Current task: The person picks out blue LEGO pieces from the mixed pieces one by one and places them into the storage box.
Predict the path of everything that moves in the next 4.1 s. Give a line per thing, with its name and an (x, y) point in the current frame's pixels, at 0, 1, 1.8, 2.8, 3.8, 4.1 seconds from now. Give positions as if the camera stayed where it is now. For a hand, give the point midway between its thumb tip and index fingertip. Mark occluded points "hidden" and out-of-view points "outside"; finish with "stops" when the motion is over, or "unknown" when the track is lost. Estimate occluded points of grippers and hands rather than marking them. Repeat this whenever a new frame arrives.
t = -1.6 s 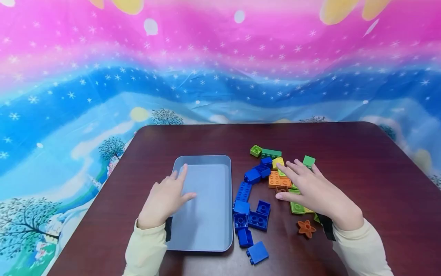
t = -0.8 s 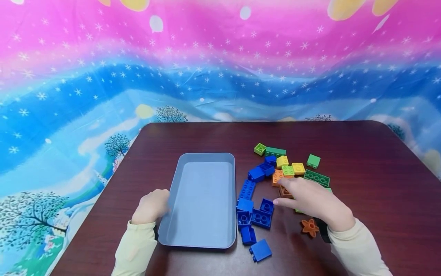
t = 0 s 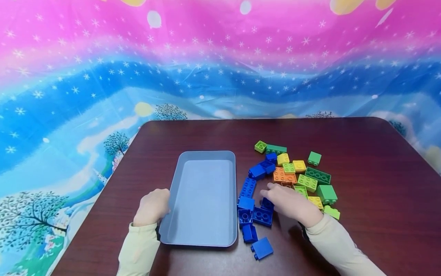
small square blue brick: (267, 205) (265, 206) (262, 201) hidden (213, 211) (203, 217)
right hand: (271, 202) (267, 211) (263, 204) (244, 202) (216, 215) (206, 221)

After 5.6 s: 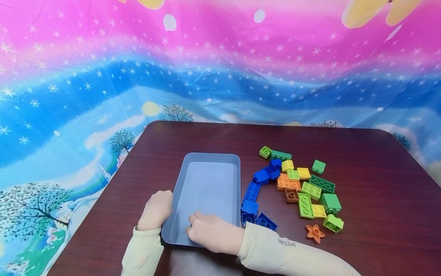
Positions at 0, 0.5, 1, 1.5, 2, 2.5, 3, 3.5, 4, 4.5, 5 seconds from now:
right hand: (196, 236) (196, 240) (197, 240) (197, 243) (197, 241) (208, 228) (221, 220) (232, 217) (239, 219) (248, 220) (259, 221)

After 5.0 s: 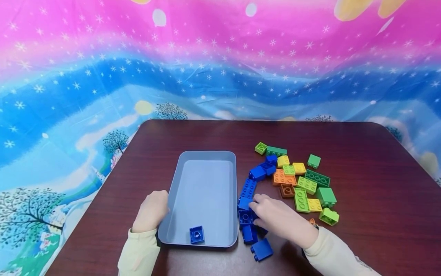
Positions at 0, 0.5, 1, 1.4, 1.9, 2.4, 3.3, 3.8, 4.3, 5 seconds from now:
rectangular dark blue brick: (262, 226) (262, 226) (260, 219) (259, 219) (261, 220) (262, 217) (258, 213) (253, 209) (247, 209) (244, 212)
right hand: (255, 218) (262, 221) (261, 222) (262, 223) (265, 222) (267, 218) (262, 211) (257, 208) (250, 208) (246, 209)

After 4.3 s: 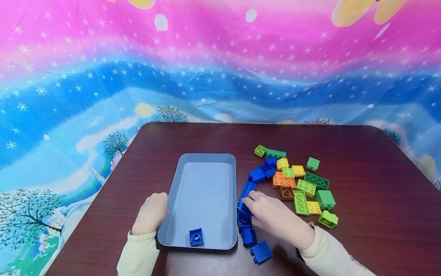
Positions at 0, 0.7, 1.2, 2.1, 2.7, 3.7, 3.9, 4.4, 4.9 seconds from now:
rectangular dark blue brick: (247, 210) (244, 212) (242, 212) (229, 216) (221, 222) (209, 233) (209, 234) (208, 237) (208, 238)
right hand: (250, 210) (245, 211) (243, 211) (231, 216) (223, 223) (212, 233) (211, 234) (211, 235) (212, 237)

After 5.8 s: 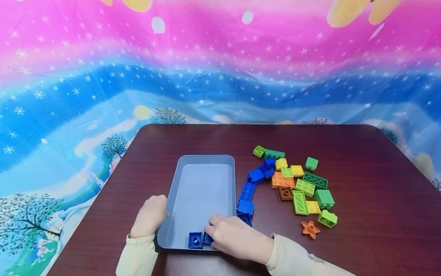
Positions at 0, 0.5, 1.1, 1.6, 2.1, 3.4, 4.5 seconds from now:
right hand: (212, 241) (224, 226) (241, 224) (249, 236) (257, 243) (264, 260) (265, 260)

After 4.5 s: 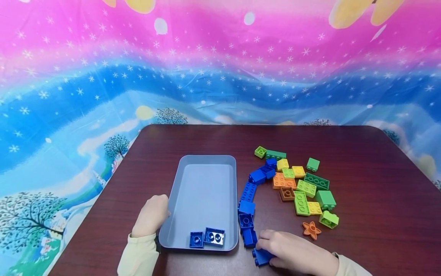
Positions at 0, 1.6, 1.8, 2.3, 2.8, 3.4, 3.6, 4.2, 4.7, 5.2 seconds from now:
tall bright blue brick: (263, 255) (258, 254) (258, 252) (254, 249) (251, 245) (244, 243) (242, 242) (237, 240) (235, 238) (232, 234)
right hand: (266, 261) (262, 258) (261, 257) (257, 253) (253, 249) (246, 246) (243, 245) (239, 244) (237, 240) (233, 237)

